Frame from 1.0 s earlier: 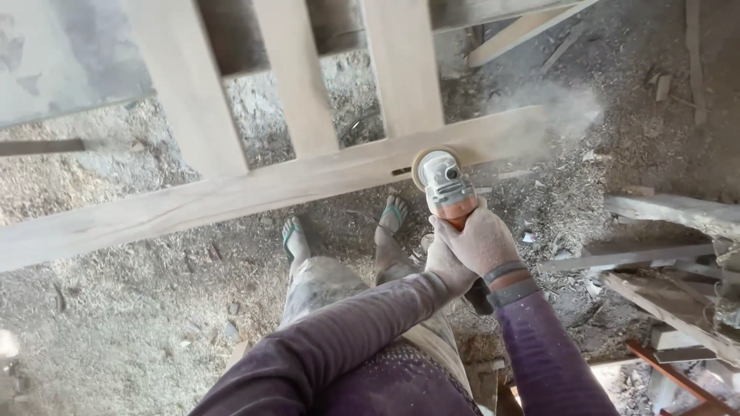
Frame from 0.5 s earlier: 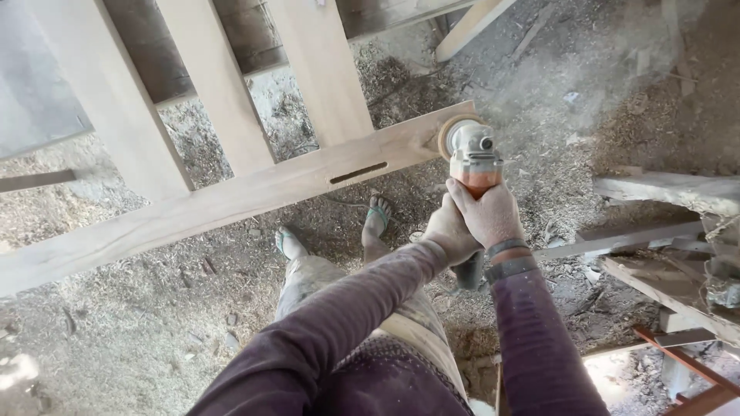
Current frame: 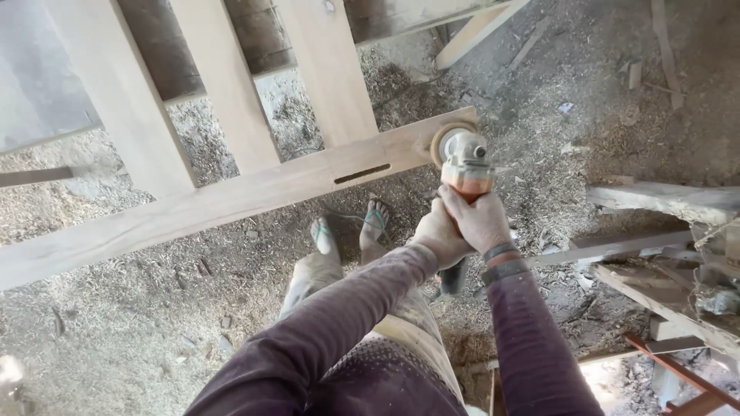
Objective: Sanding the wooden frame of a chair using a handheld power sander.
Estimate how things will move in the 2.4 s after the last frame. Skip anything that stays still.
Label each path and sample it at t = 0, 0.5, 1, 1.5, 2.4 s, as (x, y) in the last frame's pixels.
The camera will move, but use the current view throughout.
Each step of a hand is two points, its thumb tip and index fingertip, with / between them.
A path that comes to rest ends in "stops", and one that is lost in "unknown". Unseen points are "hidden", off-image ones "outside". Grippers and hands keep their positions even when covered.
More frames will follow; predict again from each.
orange and silver handheld power sander: (465, 165) (382, 190) (310, 211) (243, 241) (413, 184)
left hand: (488, 247)/(450, 203) (404, 264)/(374, 227) (334, 277)/(308, 248) (305, 260)/(290, 246) (464, 237)/(447, 208)
right hand: (445, 189)/(449, 193) (362, 213)/(374, 215) (293, 240)/(306, 238) (250, 270)/(280, 251) (404, 215)/(436, 200)

